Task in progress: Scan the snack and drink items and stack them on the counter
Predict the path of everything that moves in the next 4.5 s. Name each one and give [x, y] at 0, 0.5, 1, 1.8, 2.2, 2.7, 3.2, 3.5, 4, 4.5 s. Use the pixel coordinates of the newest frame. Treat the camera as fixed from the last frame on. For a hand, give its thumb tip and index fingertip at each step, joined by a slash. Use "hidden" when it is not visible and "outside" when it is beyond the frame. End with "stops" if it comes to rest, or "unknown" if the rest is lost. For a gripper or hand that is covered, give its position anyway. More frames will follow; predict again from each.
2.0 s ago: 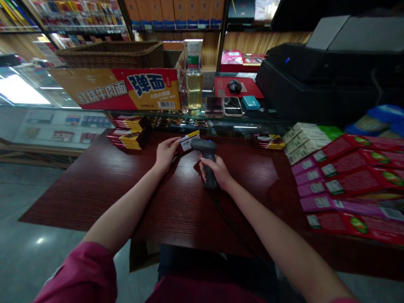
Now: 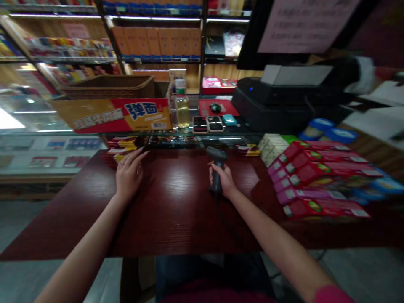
black handheld barcode scanner: [217, 167] [260, 174] [260, 173] [195, 168] [197, 168] [195, 170] [193, 169] [193, 171] [239, 170] [255, 170]
yellow and brown chocolate bar: [248, 146] [248, 146] [249, 149] [181, 152] [181, 149] [125, 153] [120, 147] stops
left hand: [141, 166]/[149, 151] [241, 163]/[251, 153] [235, 157]/[241, 152] [175, 150]/[176, 151] [172, 151]/[173, 148] [115, 161]/[120, 154] [109, 162]/[112, 149] [118, 165]/[124, 151] [211, 175]/[222, 169] [241, 157]/[247, 152]
right hand: [212, 164]/[212, 165] [258, 168]/[256, 169] [257, 169]/[254, 170] [188, 162]/[189, 169] [191, 162]/[191, 167] [190, 165]/[189, 170] [187, 165]/[188, 170] [188, 165]/[188, 170] [235, 165]/[235, 166] [255, 164]/[251, 168]

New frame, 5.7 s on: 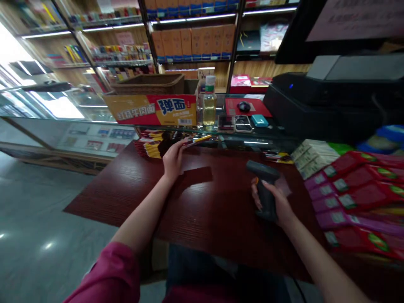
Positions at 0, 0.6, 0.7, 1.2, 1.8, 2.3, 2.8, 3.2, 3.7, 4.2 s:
black handheld barcode scanner: [265, 189] [217, 173] [221, 173] [230, 170] [296, 179] [296, 178] [231, 178] [209, 167] [213, 167] [218, 167]
yellow and brown chocolate bar: [197, 141] [148, 140] [148, 139] [150, 139] [150, 139] [150, 139] [150, 139] [150, 139] [150, 139] hidden
yellow and brown chocolate bar: [278, 157] [278, 157] [278, 157] [278, 157] [278, 157] [273, 158] [205, 160] [195, 152] [197, 154] [154, 134]
left hand: [184, 147]/[187, 141] [135, 146]/[140, 140] [134, 146]/[139, 140] [135, 146]/[136, 138] [263, 179]/[275, 170] [262, 166]/[269, 160] [197, 152]/[198, 153] [187, 147]/[189, 147] [193, 153]/[194, 150] [142, 134]/[147, 130]
right hand: [261, 181]/[255, 182] [212, 167]/[211, 170] [215, 165]/[213, 169] [227, 163]/[222, 166] [298, 172]/[291, 175] [297, 169]/[289, 173] [225, 172]/[223, 176] [203, 161]/[206, 166] [207, 161]/[209, 166] [214, 159]/[214, 164]

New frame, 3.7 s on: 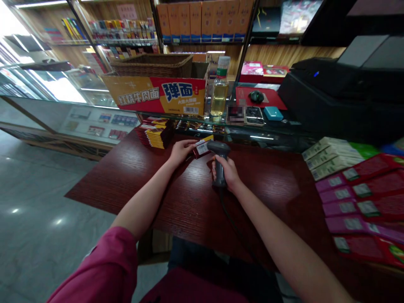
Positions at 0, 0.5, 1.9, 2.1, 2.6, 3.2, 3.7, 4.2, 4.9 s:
black handheld barcode scanner: [220, 162] [226, 161] [263, 175] [338, 228] outside outside [253, 162] [248, 161] [247, 164]
yellow and brown chocolate bar: [203, 146] [158, 122] hidden hidden hidden hidden hidden hidden hidden
red biscuit box: [384, 210] [384, 210] [384, 210] [384, 210] [392, 197] [267, 139] [207, 139] [209, 143] [195, 138]
left hand: [198, 145]/[199, 142] [145, 121]/[150, 117] [206, 160]/[218, 143] [278, 181]/[301, 165] outside/[401, 199] [272, 158]/[260, 138] [200, 145]/[197, 136] [197, 146]/[196, 137] [191, 143]/[197, 130]
right hand: [214, 155]/[215, 160] [223, 153]/[221, 158] [259, 169]/[252, 169] [332, 223]/[314, 214] outside outside/[374, 241] [246, 159]/[243, 155] [242, 159]/[241, 160] [242, 159]/[237, 161]

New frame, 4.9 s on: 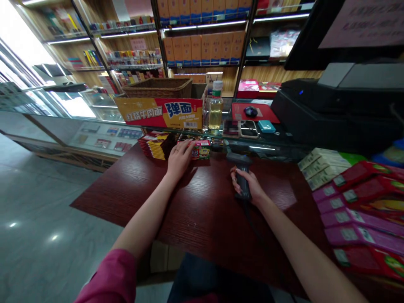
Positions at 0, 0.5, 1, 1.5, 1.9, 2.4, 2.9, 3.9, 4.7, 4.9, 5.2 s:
black handheld barcode scanner: [242, 174] [241, 173] [243, 174] [356, 237] outside outside [247, 172] [246, 176] [246, 176] [245, 176] [272, 183]
red biscuit box: [194, 150] [186, 144] [187, 143] [185, 138] stops
red biscuit box: [372, 262] [372, 262] [372, 262] [372, 262] outside [275, 215] [214, 154] [195, 157] [183, 147] stops
left hand: [190, 154]/[196, 143] [183, 148]/[189, 139] [186, 150]/[191, 138] [304, 207]/[315, 197] outside [260, 218]/[276, 202] [206, 159]/[208, 151] [184, 156]/[186, 144] [183, 153]/[191, 143] [183, 154]/[190, 142] [214, 167]/[224, 155]
right hand: [236, 169]/[233, 171] [235, 169]/[233, 171] [238, 169]/[235, 170] [338, 229]/[330, 227] outside outside [241, 167]/[241, 169] [241, 171]/[238, 173] [240, 172]/[237, 173] [241, 173]/[238, 173] [269, 180]/[263, 180]

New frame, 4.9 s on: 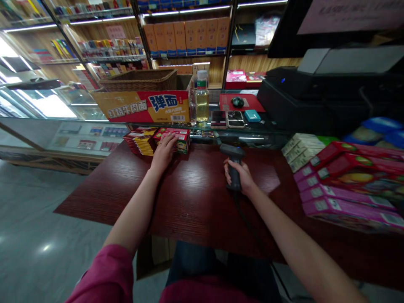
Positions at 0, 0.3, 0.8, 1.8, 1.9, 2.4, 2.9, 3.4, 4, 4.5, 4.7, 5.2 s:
black handheld barcode scanner: [234, 165] [257, 169] outside [252, 170] [249, 170] [250, 170] [248, 173] [248, 173] [257, 173] [381, 234] outside [367, 216]
red biscuit box: [365, 173] [365, 173] [365, 173] [215, 150] [214, 149] [215, 148] [184, 156] [173, 150] [168, 146] stops
red biscuit box: [353, 151] [353, 151] [353, 151] [353, 151] [353, 151] [353, 151] [353, 151] [353, 151] [353, 151] [353, 151] [362, 159] [266, 153]
left hand: [173, 149]/[179, 136] [204, 159]/[213, 146] [360, 181]/[386, 151] [200, 155]/[206, 144] [200, 155]/[206, 143] [201, 154]/[205, 143] [170, 157]/[175, 147] [170, 159]/[174, 144] [177, 160]/[179, 143] [321, 172]/[322, 142] [350, 164]/[340, 133] [253, 160]/[253, 142]
right hand: [229, 162]/[227, 163] [254, 166]/[250, 167] outside [243, 164]/[244, 167] [241, 163]/[241, 166] [244, 163]/[240, 166] [243, 167]/[239, 169] [242, 167]/[238, 169] [253, 168]/[247, 169] [373, 224]/[356, 220] outside [357, 206]/[344, 205]

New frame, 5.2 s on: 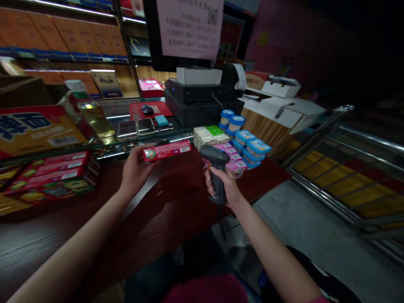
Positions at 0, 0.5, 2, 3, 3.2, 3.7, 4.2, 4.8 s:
black handheld barcode scanner: [217, 172] [144, 182] [147, 188] [208, 191] [243, 198] [261, 208] [177, 169] [164, 167]
red biscuit box: [166, 151] [101, 177] [46, 202] [49, 196] stops
pink snack box: [235, 168] [235, 168] [235, 168] [235, 168] [222, 171] [220, 185] [143, 160] [141, 159]
left hand: [157, 161]/[150, 147] [96, 188]/[93, 173] [14, 221]/[8, 201] [164, 200]/[164, 180] [214, 188]/[216, 167] [206, 196]/[213, 183] [127, 172]/[128, 160] [124, 170]/[126, 158]
right hand: [210, 168]/[210, 170] [135, 178]/[138, 182] [136, 186]/[140, 188] [202, 189]/[201, 187] [238, 194]/[234, 191] [257, 205]/[250, 199] [172, 164]/[170, 166] [158, 164]/[158, 168]

